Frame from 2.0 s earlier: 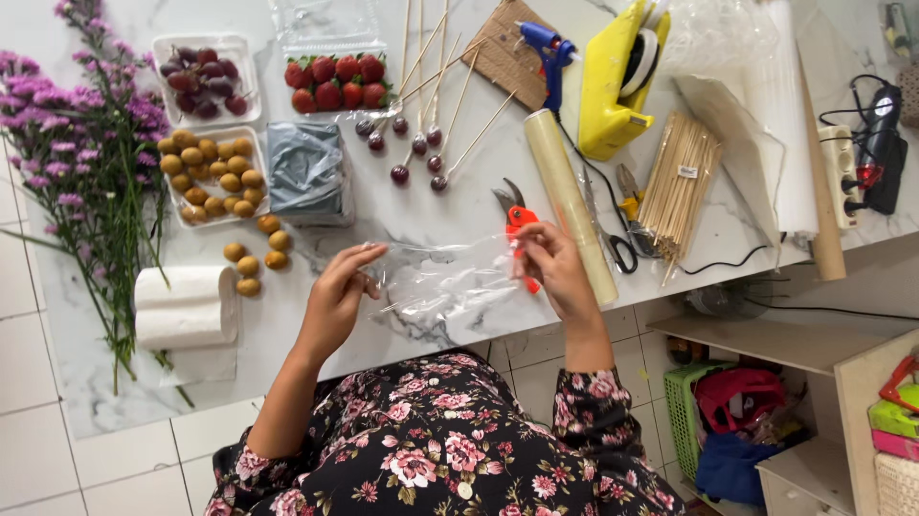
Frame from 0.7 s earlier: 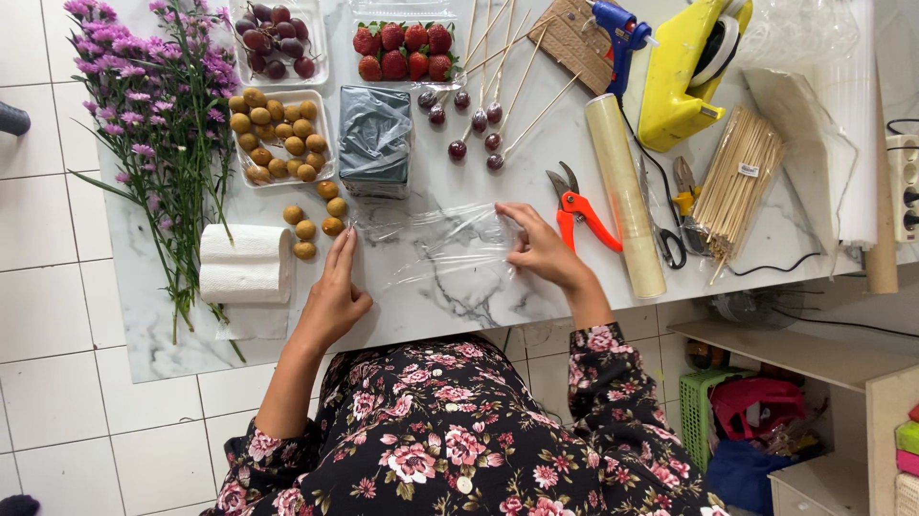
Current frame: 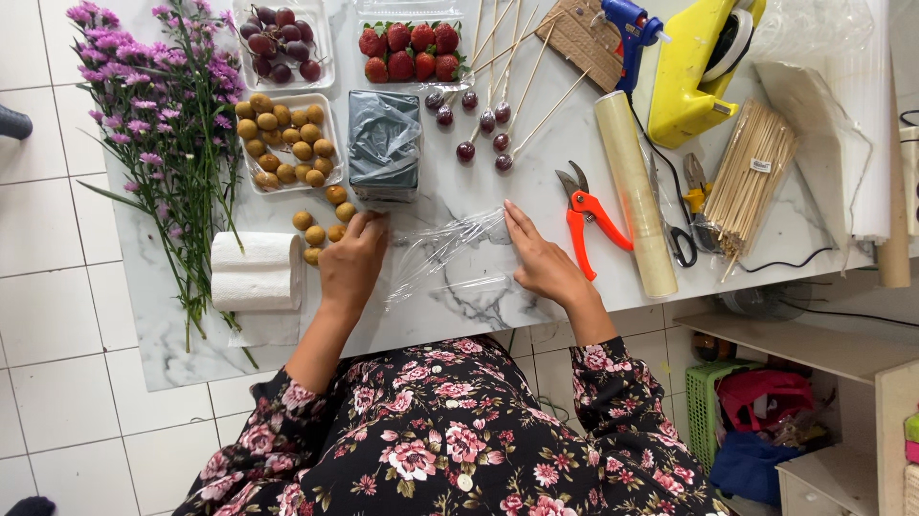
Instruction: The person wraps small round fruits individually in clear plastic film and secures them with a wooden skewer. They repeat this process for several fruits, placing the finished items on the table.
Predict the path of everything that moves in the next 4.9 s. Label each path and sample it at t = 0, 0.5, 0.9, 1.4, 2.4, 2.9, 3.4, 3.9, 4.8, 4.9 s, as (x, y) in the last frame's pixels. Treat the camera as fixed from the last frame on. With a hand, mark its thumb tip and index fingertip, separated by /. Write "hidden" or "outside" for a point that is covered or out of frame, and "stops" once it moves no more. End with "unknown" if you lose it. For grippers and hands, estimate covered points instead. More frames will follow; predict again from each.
black-handled scissors: (669, 226) (669, 226) (669, 226) (669, 226) (526, 359) (486, 348) (477, 342) (481, 348) stops
left hand: (384, 229)/(383, 227) (379, 211)/(371, 218) (367, 218)/(373, 214) (435, 299)/(439, 298) (440, 283)/(433, 287) (445, 278)/(437, 286) stops
right hand: (530, 279)/(504, 215) (527, 280)/(507, 212) (582, 249)/(572, 225) (670, 254)/(682, 248) (544, 377)/(528, 398) (488, 366)/(486, 396) (479, 362)/(474, 392) (485, 374)/(484, 404) (485, 367)/(487, 399) (489, 369)/(496, 406)

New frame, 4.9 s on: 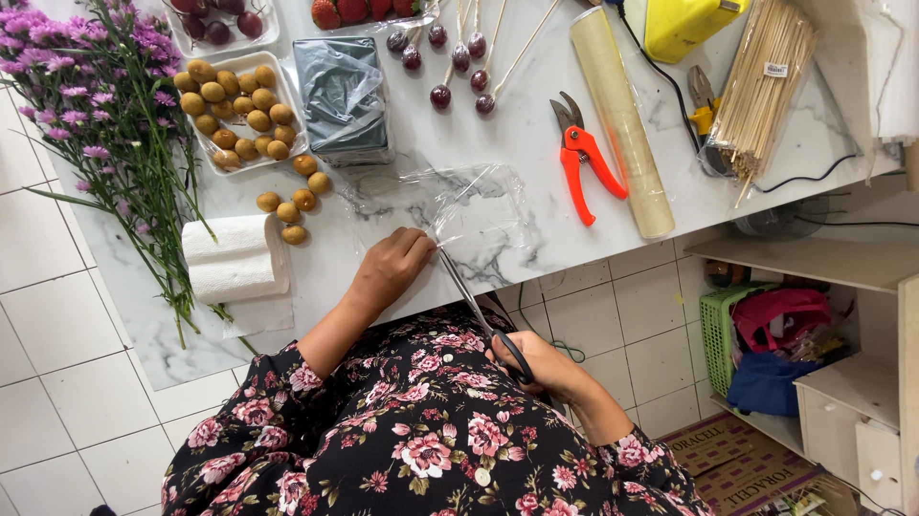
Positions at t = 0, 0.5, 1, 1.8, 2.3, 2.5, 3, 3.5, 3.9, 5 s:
clear plastic film piece: (408, 209) (407, 209) (401, 209) (390, 209) (385, 221) (385, 221) (385, 221) (385, 221) (385, 221) (355, 220)
black-handled scissors: (478, 311) (462, 289) (454, 287) (443, 249) (512, 255) (677, 171) (667, 135) (652, 136) stops
left hand: (431, 242)/(426, 249) (432, 246)/(430, 252) (429, 246)/(427, 252) (431, 246)/(429, 252) (431, 247)/(429, 251) (442, 259)/(439, 249) (342, 214)/(344, 217) (314, 182)/(312, 177) (362, 233)/(341, 223) (306, 188)/(304, 173)
right hand: (487, 333)/(499, 369) (462, 310)/(460, 338) (454, 305)/(455, 337) (446, 262)/(444, 295) (509, 261)/(502, 266) (664, 204)/(672, 208) (669, 170)/(694, 153) (522, 175)/(523, 173) (452, 231)/(455, 228) (396, 170)/(391, 169)

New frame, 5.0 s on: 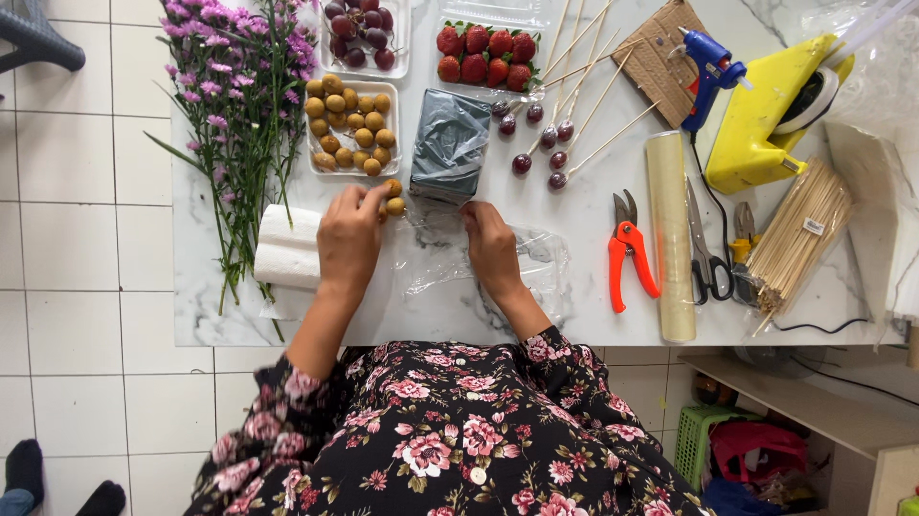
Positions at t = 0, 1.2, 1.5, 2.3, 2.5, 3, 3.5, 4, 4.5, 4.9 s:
clear plastic film piece: (435, 252) (444, 255) (447, 256) (444, 261) (452, 256) (485, 251) (480, 259) (456, 275) (452, 250) (446, 253)
round tan longan fruit: (395, 206) (432, 227) hidden hidden hidden (448, 240) (446, 244) (445, 248) stops
left hand: (382, 206)/(386, 193) (430, 224)/(440, 216) (426, 246)/(449, 240) (412, 316)/(416, 303) (414, 294)/(415, 281) (454, 251)/(447, 230) (440, 253)/(448, 249) (443, 257)/(448, 245) (442, 261)/(421, 214) (424, 253)/(423, 215)
right hand: (467, 214)/(463, 212) (458, 242)/(445, 246) (469, 236)/(457, 237) (464, 230)/(457, 227) (473, 229)/(467, 225) (508, 260)/(498, 262) (503, 266)/(494, 270) (461, 242)/(452, 239) (459, 223)/(454, 215) (448, 255)/(455, 230)

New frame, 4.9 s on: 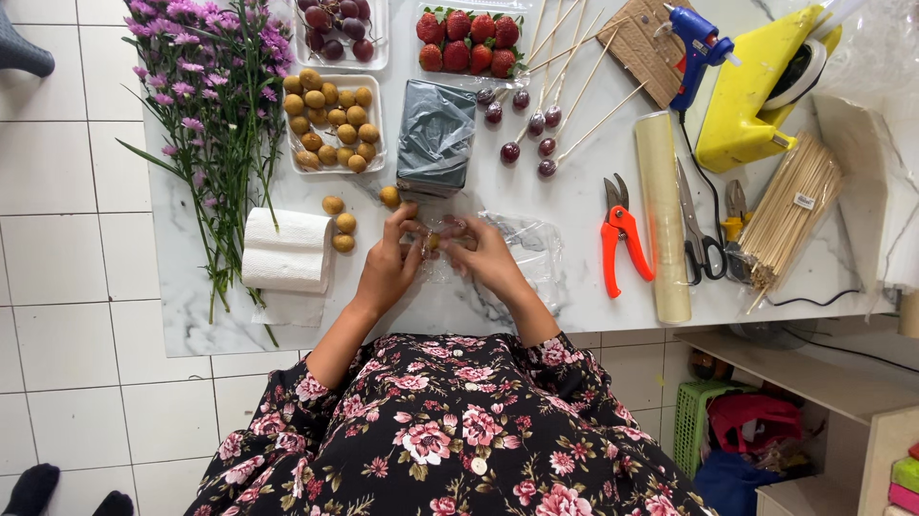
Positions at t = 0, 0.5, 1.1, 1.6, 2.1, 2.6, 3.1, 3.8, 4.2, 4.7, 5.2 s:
clear plastic film piece: (435, 244) (433, 244) (436, 243) (444, 246) (446, 235) (444, 238) (443, 241) (426, 225) (438, 238) (445, 237) (450, 237)
round tan longan fruit: (431, 242) (430, 238) hidden hidden hidden hidden hidden (406, 220) (418, 229) (426, 235) (431, 236)
left hand: (414, 244)/(411, 206) (415, 234)/(405, 196) (436, 246)/(432, 235) (431, 247)/(435, 242) (427, 237)/(437, 233) (430, 241)/(435, 241) (434, 238)/(439, 230) (425, 225)/(414, 211) (438, 239)/(430, 220) (442, 247)/(437, 226) (450, 246)/(444, 226)
right hand: (439, 245)/(444, 219) (430, 247)/(432, 229) (436, 255)/(438, 232) (455, 235)/(459, 233) (445, 229)/(441, 230) (446, 230)/(442, 213) (440, 232)/(437, 220) (441, 245)/(445, 244) (471, 227)/(454, 233) (442, 239)/(444, 225) (463, 226)/(459, 226)

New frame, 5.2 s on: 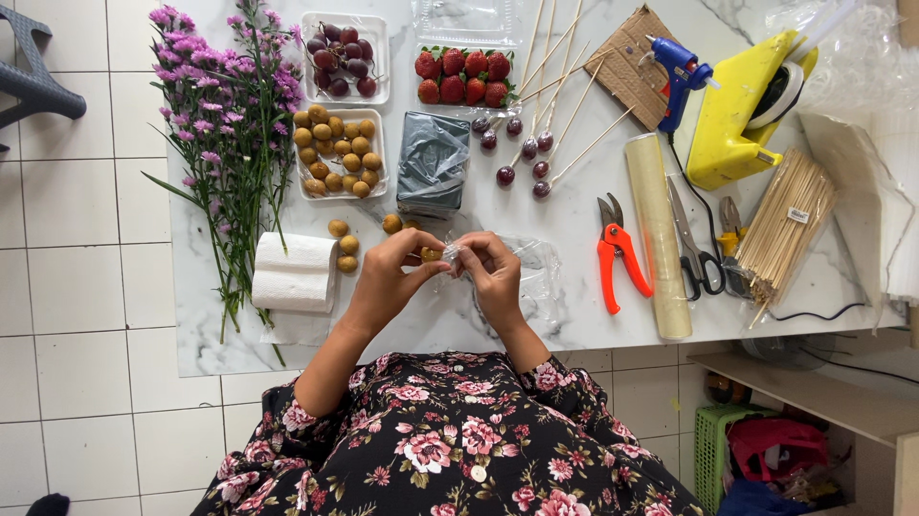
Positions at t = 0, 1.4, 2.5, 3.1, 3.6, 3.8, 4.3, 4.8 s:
clear plastic film piece: (449, 257) (448, 249) (444, 257) (451, 258) (430, 257) (435, 261) (435, 258) (433, 250)
round tan longan fruit: (431, 255) (428, 247) (422, 253) (433, 258) (409, 256) stops
left hand: (449, 265)/(443, 246) (443, 261)/(436, 235) (432, 265)/(435, 248) (439, 266)/(442, 254) (415, 270)/(418, 256) (419, 270)/(423, 257) (420, 271)/(424, 255) (422, 263)/(428, 250)
right hand: (461, 246)/(458, 246) (469, 245)/(465, 242) (464, 258)/(457, 251) (455, 251)/(459, 256) (754, 300)/(750, 292) (754, 273)/(753, 279) (751, 288)/(745, 287) (725, 280)/(732, 280)

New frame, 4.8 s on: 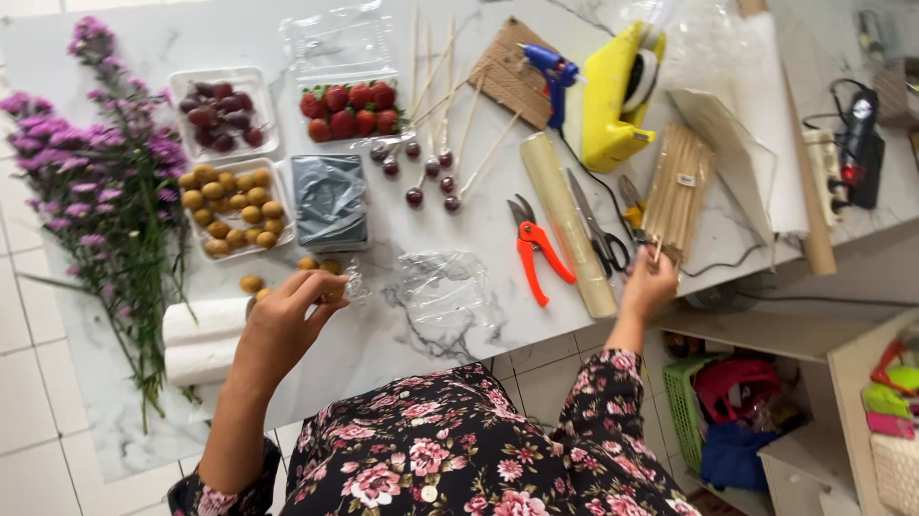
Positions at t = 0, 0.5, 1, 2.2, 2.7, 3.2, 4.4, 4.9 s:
clear plastic film piece: (350, 285) (339, 283) (342, 283) (360, 265) (349, 259) (358, 261) (380, 275) (376, 282)
round tan longan fruit: (332, 292) (320, 289) (321, 286) (327, 261) (323, 247) (317, 248) (347, 252) (349, 266)
wooden skewer: (659, 248) (668, 249) (689, 240) hidden hidden hidden hidden hidden
left hand: (343, 301)/(344, 287) (335, 301)/(338, 284) (337, 299)/(332, 284) (341, 278)/(340, 232) (319, 261)/(329, 235) (338, 267)/(318, 221) (372, 274)/(349, 237) (369, 270)/(367, 267)
right hand: (641, 249)/(647, 248) (662, 273)/(650, 280) (713, 267)/(702, 288) (382, 268)/(358, 258) (374, 263)/(369, 227) (369, 268)/(359, 256) (378, 269)/(376, 262) (371, 273)/(373, 258)

